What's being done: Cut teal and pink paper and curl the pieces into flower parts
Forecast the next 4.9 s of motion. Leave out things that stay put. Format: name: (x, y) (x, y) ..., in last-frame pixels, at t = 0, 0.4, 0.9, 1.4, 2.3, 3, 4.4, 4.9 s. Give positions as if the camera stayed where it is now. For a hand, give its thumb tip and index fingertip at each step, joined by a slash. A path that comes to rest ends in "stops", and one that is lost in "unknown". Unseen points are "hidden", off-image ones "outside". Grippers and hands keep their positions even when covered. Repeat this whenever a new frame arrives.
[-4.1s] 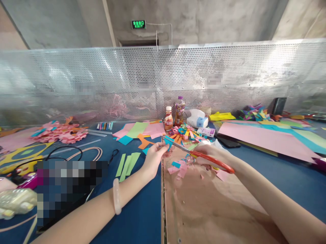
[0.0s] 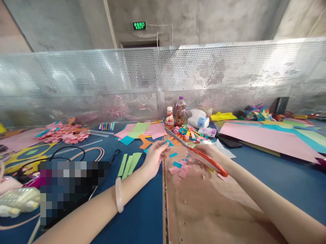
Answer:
small teal paper piece: (169, 143) (166, 140) (167, 140) (167, 141) (167, 141) (167, 141) (179, 151) (181, 152)
left hand: (169, 144)/(166, 144) (167, 143)/(164, 142) (167, 143)/(164, 143) (167, 144)/(164, 143) (167, 144)/(165, 144) (167, 144)/(165, 144) (179, 152)/(179, 150) (179, 149)/(182, 152)
right hand: (192, 156)/(193, 159) (195, 159)/(194, 161) (193, 159)/(194, 163) (196, 160)/(195, 164) (198, 161)/(196, 164) (195, 158)/(196, 164) (187, 154)/(183, 155) (186, 154)/(183, 155)

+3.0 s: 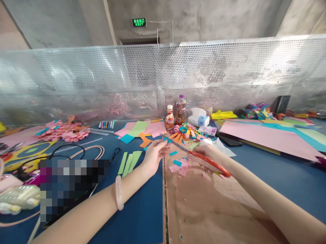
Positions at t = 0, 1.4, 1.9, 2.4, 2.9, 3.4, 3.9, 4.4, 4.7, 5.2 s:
small teal paper piece: (167, 140) (179, 150) (181, 150) (180, 149) (181, 153) (181, 153) (181, 153) (180, 152) (180, 148) (178, 149)
left hand: (167, 142)/(165, 142) (179, 151)/(179, 149) (179, 148)/(182, 150) (179, 150)/(179, 150) (181, 152)/(180, 150) (181, 153)/(180, 150) (181, 152)/(181, 151) stops
right hand: (195, 157)/(196, 162) (187, 152)/(183, 153) (186, 153)/(183, 153) (184, 153)/(181, 153) (186, 151)/(182, 149) (186, 152)/(182, 150) (186, 153)/(183, 152) (185, 155)/(180, 153) (184, 155)/(177, 151) (185, 153)/(177, 148)

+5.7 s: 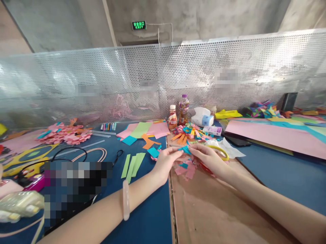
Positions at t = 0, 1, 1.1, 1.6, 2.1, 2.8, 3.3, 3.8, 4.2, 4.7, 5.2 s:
small teal paper piece: (185, 149) (185, 149) (184, 149) (184, 150) (183, 149) (185, 152) (186, 159) stops
left hand: (184, 152)/(185, 151) (182, 150)/(185, 151) (182, 150)/(186, 150) (184, 150)/(186, 151) (182, 149)/(183, 150) (188, 155)/(189, 154) (189, 154)/(191, 162) (188, 154)/(189, 159) (191, 157)/(192, 162) stops

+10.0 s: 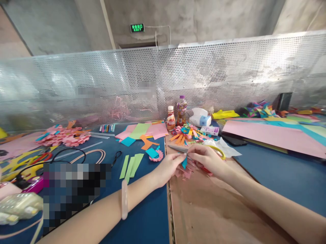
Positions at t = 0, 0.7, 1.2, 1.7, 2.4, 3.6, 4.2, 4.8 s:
small teal paper piece: (184, 161) (180, 154) (182, 155) (186, 155) (187, 155) (187, 154) (188, 155) (187, 152)
left hand: (187, 154)/(193, 161) (185, 153)/(184, 153) (182, 150)/(182, 152) (186, 155)/(188, 156) (188, 160)/(191, 161) (186, 157)/(190, 161) (188, 157)/(188, 161) (187, 157)/(187, 161)
right hand: (189, 155)/(189, 158) (187, 158)/(186, 156) (189, 156)/(186, 158) (189, 152)/(187, 153) (189, 154)/(187, 155) (190, 153)/(188, 152) (189, 153)/(187, 152) (187, 152)/(187, 144)

